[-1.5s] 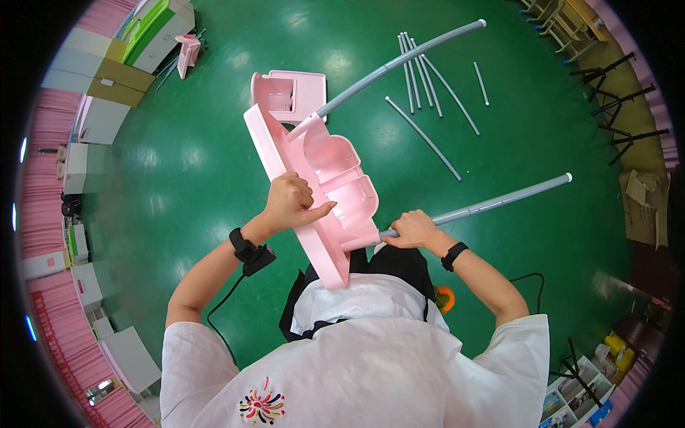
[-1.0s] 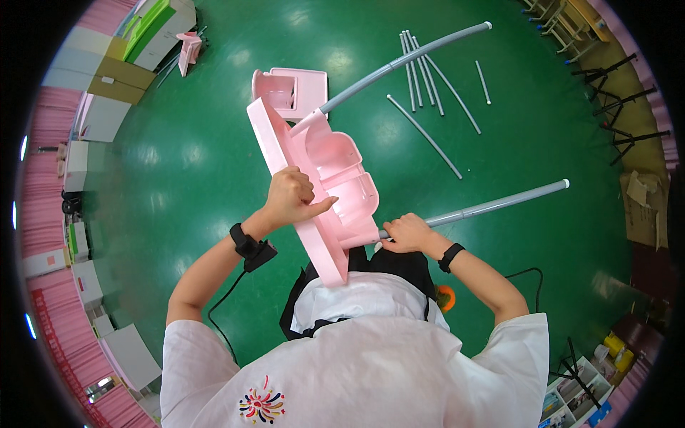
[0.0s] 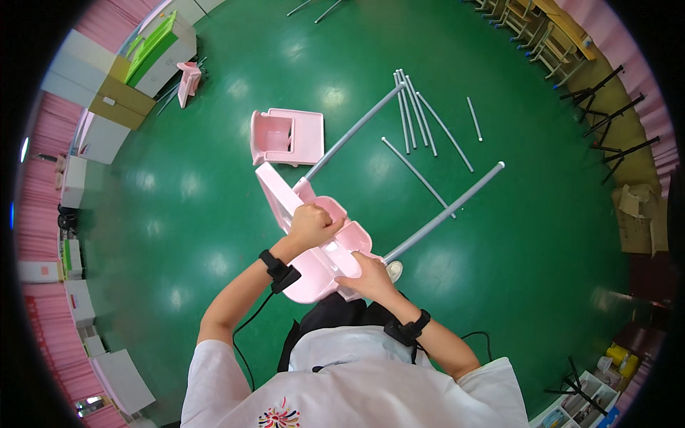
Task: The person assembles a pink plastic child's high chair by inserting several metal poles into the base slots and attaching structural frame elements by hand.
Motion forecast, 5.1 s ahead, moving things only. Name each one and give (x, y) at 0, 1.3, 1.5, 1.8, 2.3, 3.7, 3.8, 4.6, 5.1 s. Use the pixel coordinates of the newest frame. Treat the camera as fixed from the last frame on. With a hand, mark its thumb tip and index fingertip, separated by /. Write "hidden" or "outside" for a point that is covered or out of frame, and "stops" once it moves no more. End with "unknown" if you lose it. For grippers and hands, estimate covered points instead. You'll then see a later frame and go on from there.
pink high chair seat with tray: (319, 242) (304, 214) (315, 219) (328, 209) (333, 218) (283, 241) (281, 242) (305, 246) (314, 216)
gray metal leg pole: (445, 214) (401, 156) (419, 171) (434, 162) (425, 138) (299, 138) (295, 139) (319, 147) (355, 98)
gray metal leg pole: (420, 177) (420, 177) (420, 177) (420, 177) (420, 177) (417, 174) (416, 174) (452, 123) (458, 95)
left hand: (340, 221)/(321, 229) (285, 248)/(280, 233) (326, 302)/(317, 280) (355, 290)/(352, 278) (342, 295)/(339, 278) (271, 257)/(258, 250) (267, 258)/(253, 251) (281, 260)/(274, 252) (301, 238)/(287, 225)
right hand: (337, 279)/(346, 256) (307, 193)/(317, 185) (310, 174)/(323, 168) (325, 148)/(341, 145) (288, 135)/(289, 139) (439, 205)/(445, 201) (438, 206)/(443, 203) (458, 184)/(450, 186) (431, 124)/(430, 126)

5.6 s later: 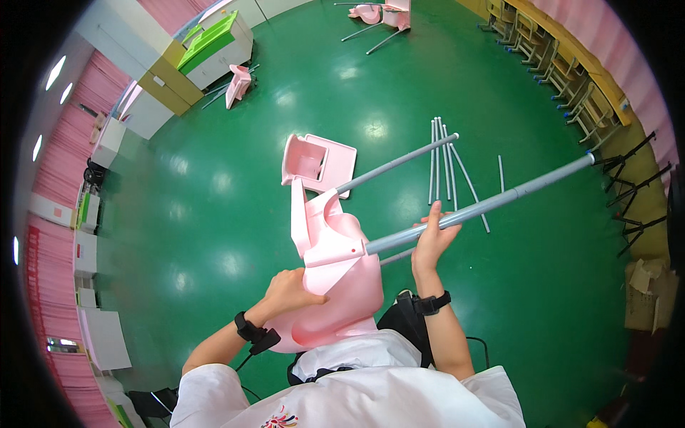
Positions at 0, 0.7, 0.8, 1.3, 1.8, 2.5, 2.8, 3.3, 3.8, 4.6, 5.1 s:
pink high chair seat with tray: (332, 270) (326, 282) (324, 283) (323, 282) (315, 283) (318, 282) (320, 278) (322, 275) (327, 273) stops
gray metal leg pole: (396, 162) (369, 176) (363, 175) (351, 176) (343, 178) (346, 180) (353, 179) (358, 178) (366, 175) (360, 176) (360, 178)
gray metal leg pole: (492, 203) (478, 222) (475, 216) (453, 209) (462, 218) (451, 231) (449, 239) (454, 238) (461, 233) (455, 237) (456, 238)
left hand: (326, 297)/(308, 280) (328, 312)/(309, 296) (328, 311)/(309, 295) (325, 313)/(306, 299) (319, 328)/(300, 314) (319, 325)/(304, 311) (321, 322)/(306, 308) (326, 318)/(311, 305) stops
right hand: (436, 200)/(442, 210) (419, 221)/(421, 227) (416, 218)/(417, 224) (382, 243)/(384, 245) (450, 220)/(452, 220) (394, 267)/(402, 251) (365, 279)/(378, 265) (370, 272)/(382, 262) stops

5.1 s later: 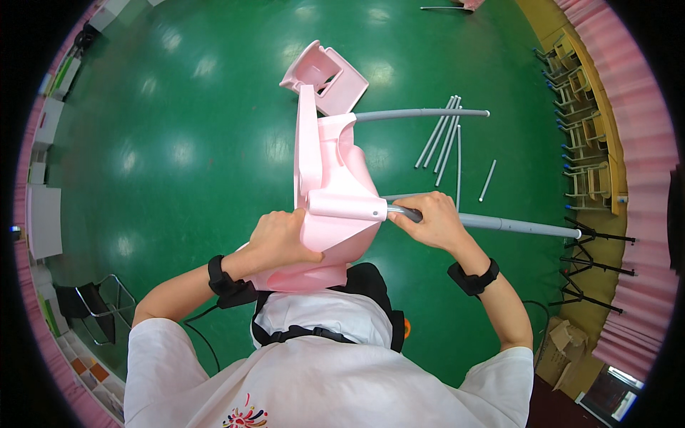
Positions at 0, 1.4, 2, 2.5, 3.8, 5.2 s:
pink high chair seat with tray: (332, 201) (340, 196) (315, 205) (302, 177) (290, 183) (301, 189)
gray metal leg pole: (422, 112) (433, 117) (388, 125) (356, 113) (350, 123) (357, 131)
gray metal leg pole: (492, 223) (494, 224) (414, 138) (375, 95) (356, 104) (367, 92)
gray metal leg pole: (432, 135) (432, 135) (432, 135) (432, 135) (456, 135) (440, 232)
left hand: (315, 252)/(296, 230) (320, 246)/(306, 220) (290, 188)/(286, 182) (281, 148)/(279, 150) (268, 158)/(258, 164) (294, 140)/(284, 152)
right hand: (394, 218)/(398, 207) (421, 219)/(431, 210) (425, 245)/(425, 244) (416, 243)/(417, 251) (466, 168)/(468, 168) (425, 224)/(423, 230)

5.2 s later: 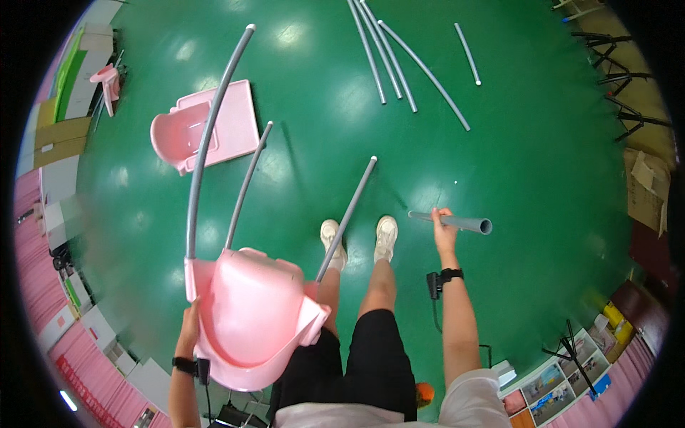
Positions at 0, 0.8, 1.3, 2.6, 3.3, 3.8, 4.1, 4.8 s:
pink high chair seat with tray: (255, 316) (260, 317) (247, 266) (272, 251) stops
gray metal leg pole: (247, 182) (230, 199) (316, 190) (359, 192) (359, 193) (359, 191) (356, 190) (349, 191)
gray metal leg pole: (208, 134) (209, 145) (297, 115) (372, 127) (371, 130) (371, 128) (371, 130) (368, 134)
gray metal leg pole: (454, 221) (344, 302) (306, 292) (454, 300) (440, 293) (442, 294) (430, 301) (424, 303)
left hand: (198, 295)/(209, 298) (213, 292)/(220, 301) (281, 315)/(258, 288) (288, 292)/(278, 285) (292, 292)/(281, 284) (292, 294)/(280, 286) stops
right hand: (428, 210)/(432, 218) (334, 312)/(339, 303) (313, 304)/(321, 296) (406, 305)/(411, 293) (394, 297)/(402, 284) (382, 302)/(388, 288) (353, 306)/(364, 291) (348, 307)/(357, 295)

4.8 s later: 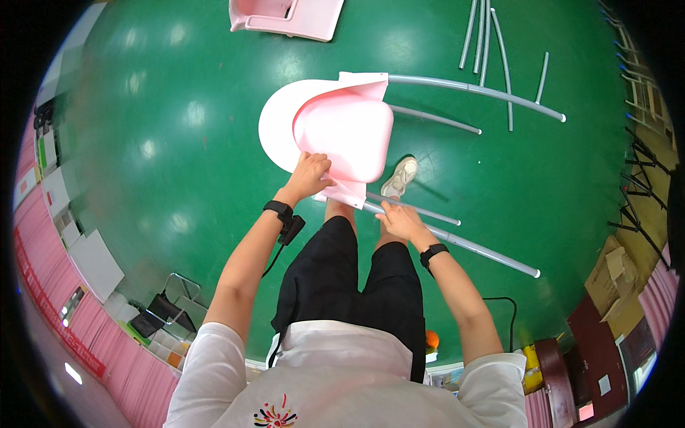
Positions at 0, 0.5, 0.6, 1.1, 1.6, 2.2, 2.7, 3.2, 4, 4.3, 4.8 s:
right hand: (377, 216)/(387, 210) (364, 211)/(377, 206) stops

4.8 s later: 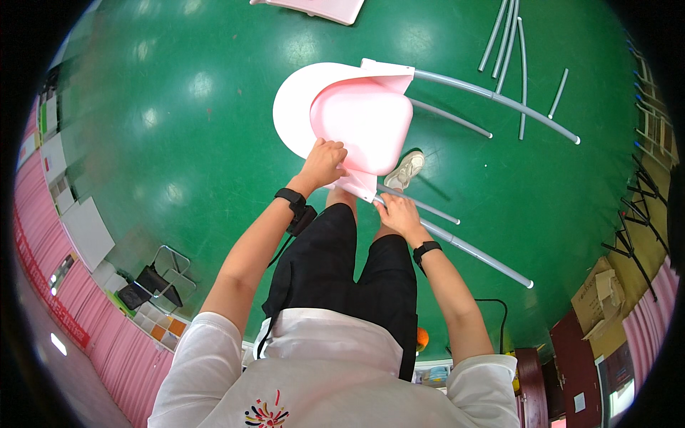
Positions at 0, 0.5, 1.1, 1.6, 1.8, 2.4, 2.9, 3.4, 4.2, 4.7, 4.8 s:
pink high chair seat with tray: (348, 122) (348, 122) (348, 121) (348, 122) (348, 122) (347, 121) (346, 122) (347, 122) (366, 107) (457, 119) (473, 129)
gray metal leg pole: (452, 117) (451, 117) (451, 117) (451, 117) (452, 118) (451, 118) (451, 118) (452, 117) (474, 107) hidden hidden
gray metal leg pole: (500, 98) (499, 99) (500, 100) (499, 99) (499, 99) (499, 99) (498, 99) (500, 98) (531, 100) (601, 169) (601, 195)
gray metal leg pole: (455, 241) (454, 241) (455, 240) (455, 241) (454, 241) (454, 240) (454, 239) (453, 239) (488, 255) (520, 301) (490, 281)
left hand: (345, 175)/(338, 165) (346, 176)/(340, 165) (346, 175)/(339, 165) (345, 174)/(339, 165) (346, 175)/(339, 165) (345, 174)/(339, 164) (345, 174)/(338, 165) (344, 175)/(337, 166) (368, 181)/(368, 167) (403, 212)/(406, 201) (379, 146)/(372, 122)
right hand: (376, 203)/(385, 202) (378, 204)/(384, 204) (374, 204)/(386, 203) (374, 203)/(386, 202) (374, 203)/(386, 202) (375, 203)/(386, 202) (374, 201)/(385, 199) (375, 205)/(380, 186) (364, 112)/(354, 122) (508, 162)/(499, 185) (543, 195)/(526, 205)

